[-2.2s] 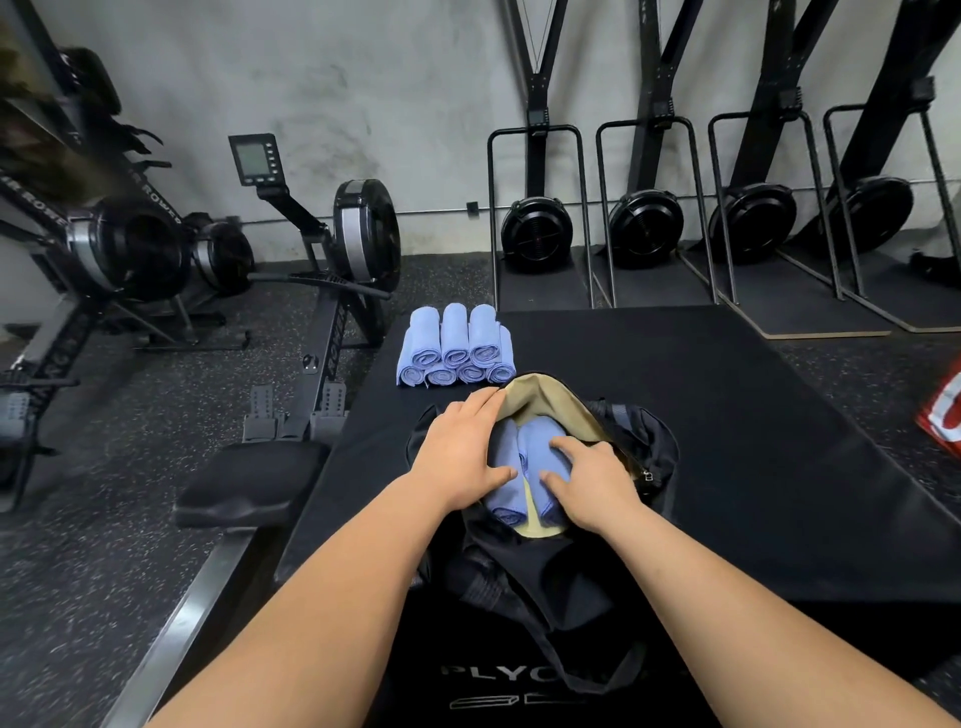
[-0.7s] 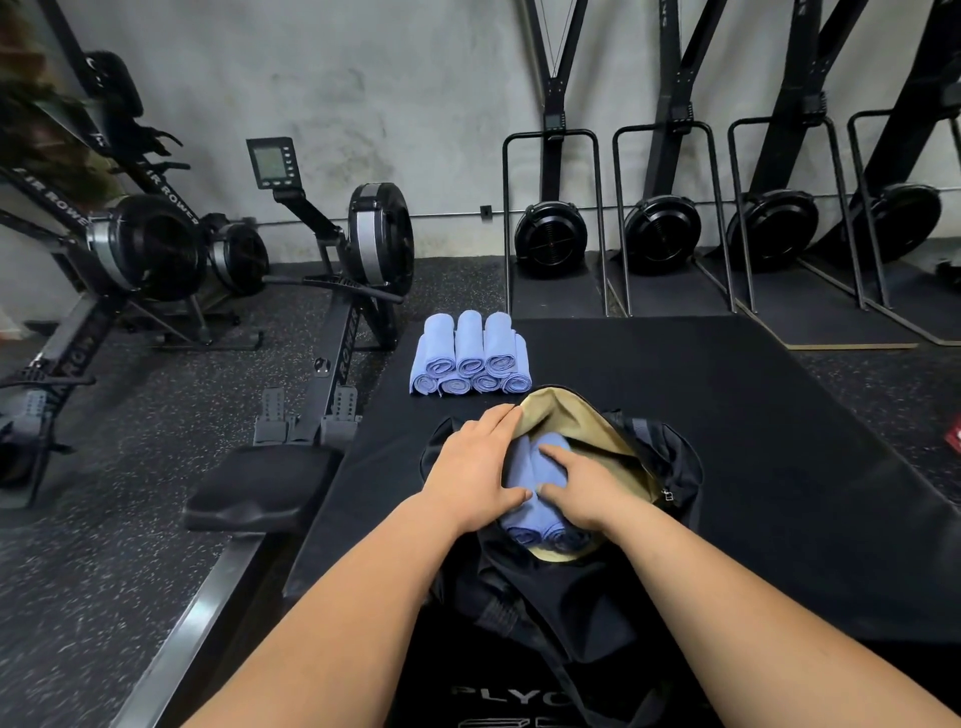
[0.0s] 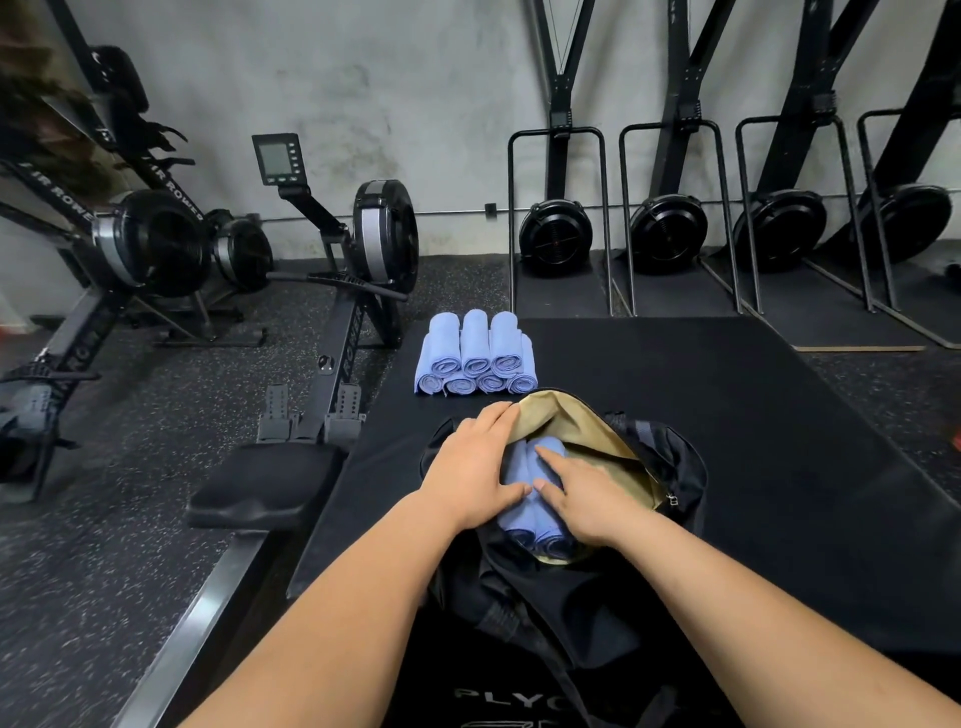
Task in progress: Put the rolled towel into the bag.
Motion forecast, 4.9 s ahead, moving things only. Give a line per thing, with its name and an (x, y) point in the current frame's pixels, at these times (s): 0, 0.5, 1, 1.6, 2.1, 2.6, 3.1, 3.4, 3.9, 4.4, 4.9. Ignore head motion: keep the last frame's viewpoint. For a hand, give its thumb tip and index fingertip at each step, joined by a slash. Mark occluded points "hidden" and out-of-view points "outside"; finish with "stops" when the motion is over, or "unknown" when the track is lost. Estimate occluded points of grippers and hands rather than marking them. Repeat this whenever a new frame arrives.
rolled blue towel: (505, 342) (505, 342) (505, 342) (504, 334) (512, 339) (577, 365) (602, 437) (612, 487) (612, 504) (616, 462) (587, 486)
left hand: (531, 489)/(518, 404) (543, 456)/(527, 399) (548, 471)/(521, 412) (549, 474)/(520, 417) (548, 473)/(518, 411) (553, 425)/(525, 386) (585, 452)/(573, 397) (580, 488)/(568, 419) (552, 461)/(575, 399) (581, 522)/(578, 430) (570, 521)/(569, 429)
right hand: (538, 479)/(543, 446) (550, 372)/(548, 378) (507, 358)/(518, 331) (499, 353)/(505, 332) (526, 346)/(525, 320) (609, 386)/(603, 343) (602, 444)/(613, 419) (618, 493)/(622, 467) (625, 496)/(629, 479) (619, 475)/(632, 447) (588, 495)/(598, 470)

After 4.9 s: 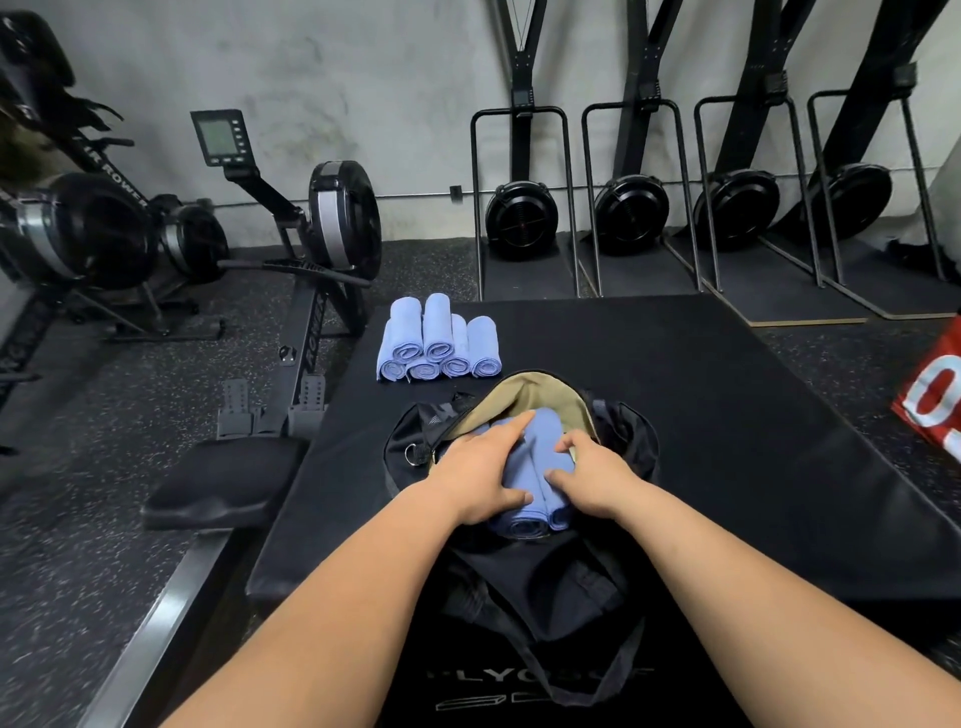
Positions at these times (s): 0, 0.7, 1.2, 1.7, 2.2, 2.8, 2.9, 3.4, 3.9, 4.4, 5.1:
rolled blue towel: (437, 326) (437, 326) (437, 326) (437, 326) (437, 326) (434, 319) (435, 319) (454, 322) (488, 310) (524, 369) (595, 447)
left hand: (532, 501)/(530, 410) (532, 497)/(533, 411) (511, 415)/(512, 363) (470, 397)/(467, 386) (467, 411)/(463, 396) (471, 412)/(450, 390) (472, 413)/(450, 391) (478, 414)/(453, 392) (471, 369)/(454, 356) (508, 368)/(485, 347) (592, 447)/(545, 396)
right hand: (550, 474)/(560, 449) (552, 491)/(563, 455) (534, 365)/(528, 366) (484, 346)/(476, 349) (439, 352)/(448, 324) (420, 344)/(430, 326) (419, 340)/(432, 325) (452, 331)/(459, 312) (500, 337)/(503, 309) (537, 420)/(538, 383) (596, 424)/(613, 433)

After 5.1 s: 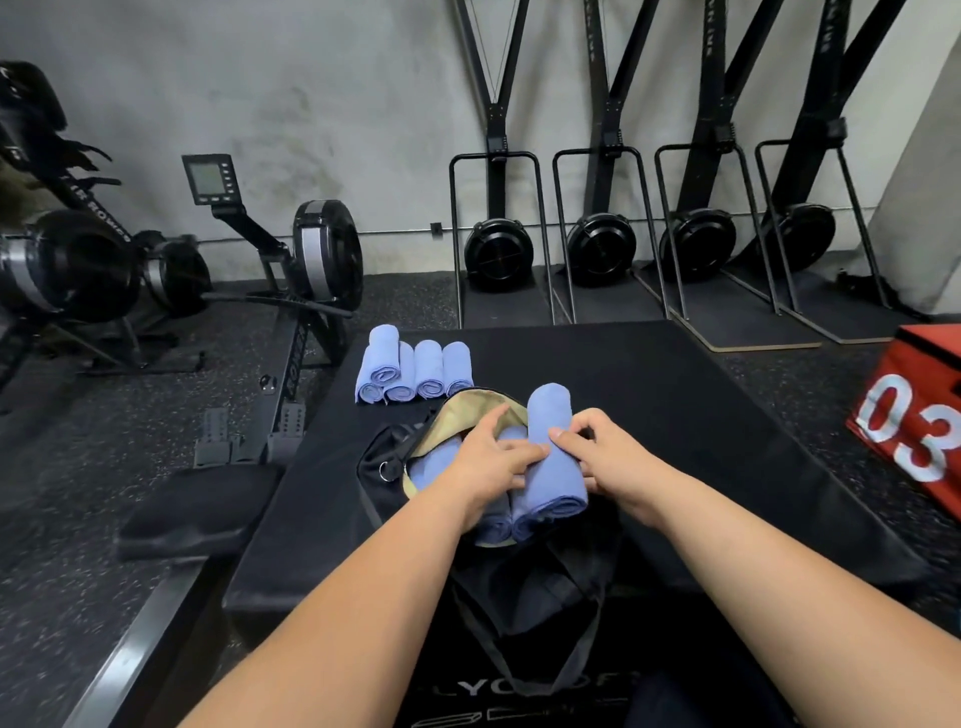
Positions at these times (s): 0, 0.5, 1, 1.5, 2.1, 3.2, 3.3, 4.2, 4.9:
rolled blue towel: (551, 453) (601, 460) (579, 458) (551, 456) (558, 464) (536, 460) stops
left hand: (547, 452)/(507, 409) (508, 445)/(526, 400) (522, 451)/(539, 392) (530, 491)/(534, 421) (572, 497)/(561, 455) (536, 474)/(529, 453) (519, 465)/(513, 443) (448, 414)/(446, 406) (448, 428)/(445, 415)
right hand: (550, 430)/(566, 439) (597, 446)/(610, 451) (572, 446)/(589, 452) (544, 443)/(559, 441) (602, 488)/(593, 475) (562, 435)/(550, 433) (545, 430)/(536, 426) (465, 383)/(465, 375) (446, 380)/(450, 373)

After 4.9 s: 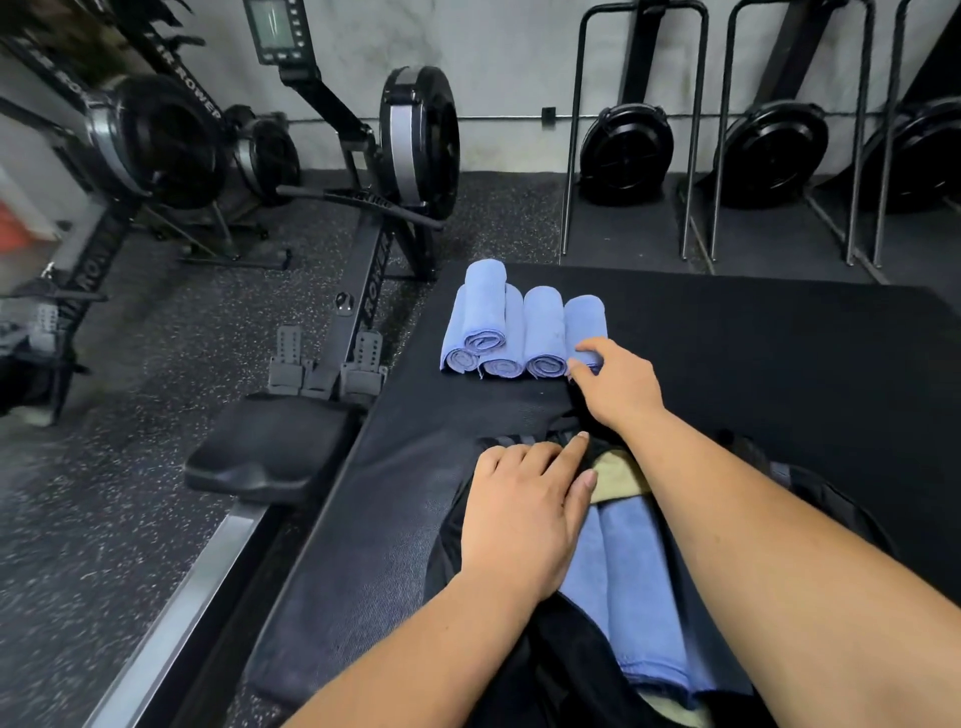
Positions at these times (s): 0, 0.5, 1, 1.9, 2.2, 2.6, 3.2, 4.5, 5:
rolled blue towel: (586, 330) (598, 337) (592, 357) (723, 604) (712, 642) (606, 552) (533, 530) (554, 590) hidden
black duffel bag: (608, 660) (608, 660) (608, 660) (622, 657) (621, 646) (619, 636) (615, 619) (623, 654) (623, 654)
left hand: (583, 468)/(575, 434) (588, 471)/(573, 425) (566, 360)/(544, 317) (551, 561)/(566, 534) (558, 581)/(534, 497) (518, 587)/(545, 449) (517, 596)/(537, 462) (561, 521)/(586, 457) (549, 508)/(565, 463)
right hand: (572, 362)/(578, 349) (602, 358)/(608, 339) (622, 414)/(629, 380) (724, 591)/(756, 573) (716, 619)/(706, 568) (628, 542)/(592, 482) (516, 558)/(524, 493) (615, 398)/(632, 416) (562, 367)/(570, 342)

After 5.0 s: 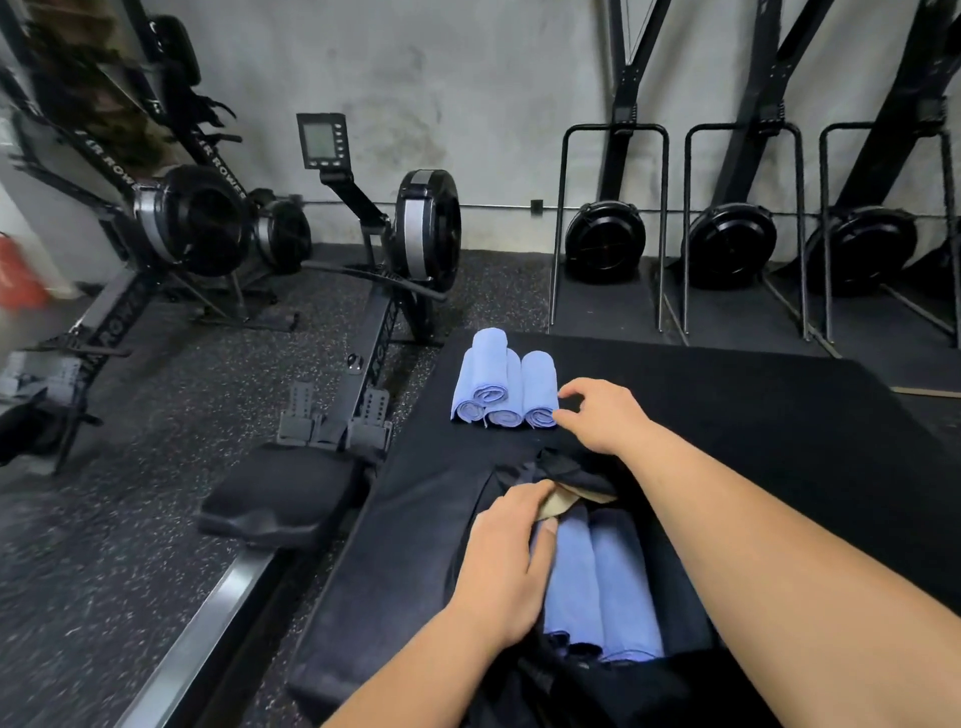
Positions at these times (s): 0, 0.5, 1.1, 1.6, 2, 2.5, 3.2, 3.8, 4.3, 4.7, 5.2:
rolled blue towel: (539, 389) (539, 384) (548, 401) (584, 401) (658, 486) (664, 581) (587, 546) (583, 558) (602, 580) stops
black duffel bag: (608, 653) (608, 653) (608, 653) (608, 653) (626, 663) (622, 656) (618, 647) stops
left hand: (549, 520)/(561, 485) (545, 516)/(557, 487) (540, 519)/(551, 484) (561, 523)/(554, 470) (574, 595)/(553, 464) (548, 572)/(552, 450) (546, 586)/(556, 466) (573, 536)/(568, 480) (569, 485)/(565, 447) (545, 499)/(558, 484) (535, 518)/(549, 513)
right hand: (556, 414)/(562, 396) (545, 406)/(536, 399) (560, 421)/(577, 405) (614, 435)/(598, 385) (702, 527)/(678, 467) (728, 623)/(692, 571) (597, 583)/(598, 512) (569, 591)/(584, 526) (611, 485)/(611, 451) (557, 432)/(553, 420) (489, 402)/(495, 374)

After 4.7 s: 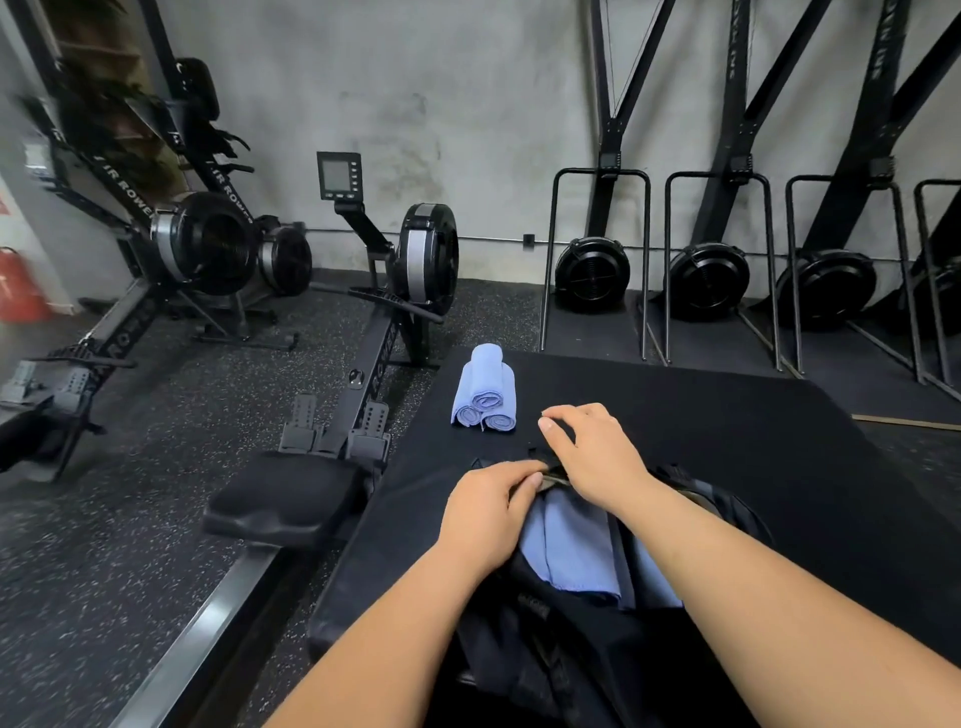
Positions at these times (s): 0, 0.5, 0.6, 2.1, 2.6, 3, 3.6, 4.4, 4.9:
rolled blue towel: (486, 377) (486, 377) (487, 376) (518, 396) (612, 436) (644, 468) (694, 551) (629, 526) (634, 541)
black duffel bag: (598, 615) (598, 615) (598, 615) (598, 615) (598, 615) (598, 615) (612, 625) (614, 639) (614, 639)
left hand: (536, 475)/(547, 464) (527, 496)/(539, 492) (524, 497)/(538, 494) (535, 496)/(543, 487) (597, 459)/(578, 404) (635, 482)/(646, 424) (569, 485)/(605, 462) (620, 563)/(599, 496) (617, 573)/(597, 502)
right hand: (546, 421)/(544, 413) (488, 402)/(492, 379) (485, 402)/(487, 377) (538, 395)/(546, 395) (646, 440)/(660, 415) (650, 484)/(678, 464) (713, 564)/(688, 533) (623, 527)/(650, 504) (629, 543)/(648, 516)

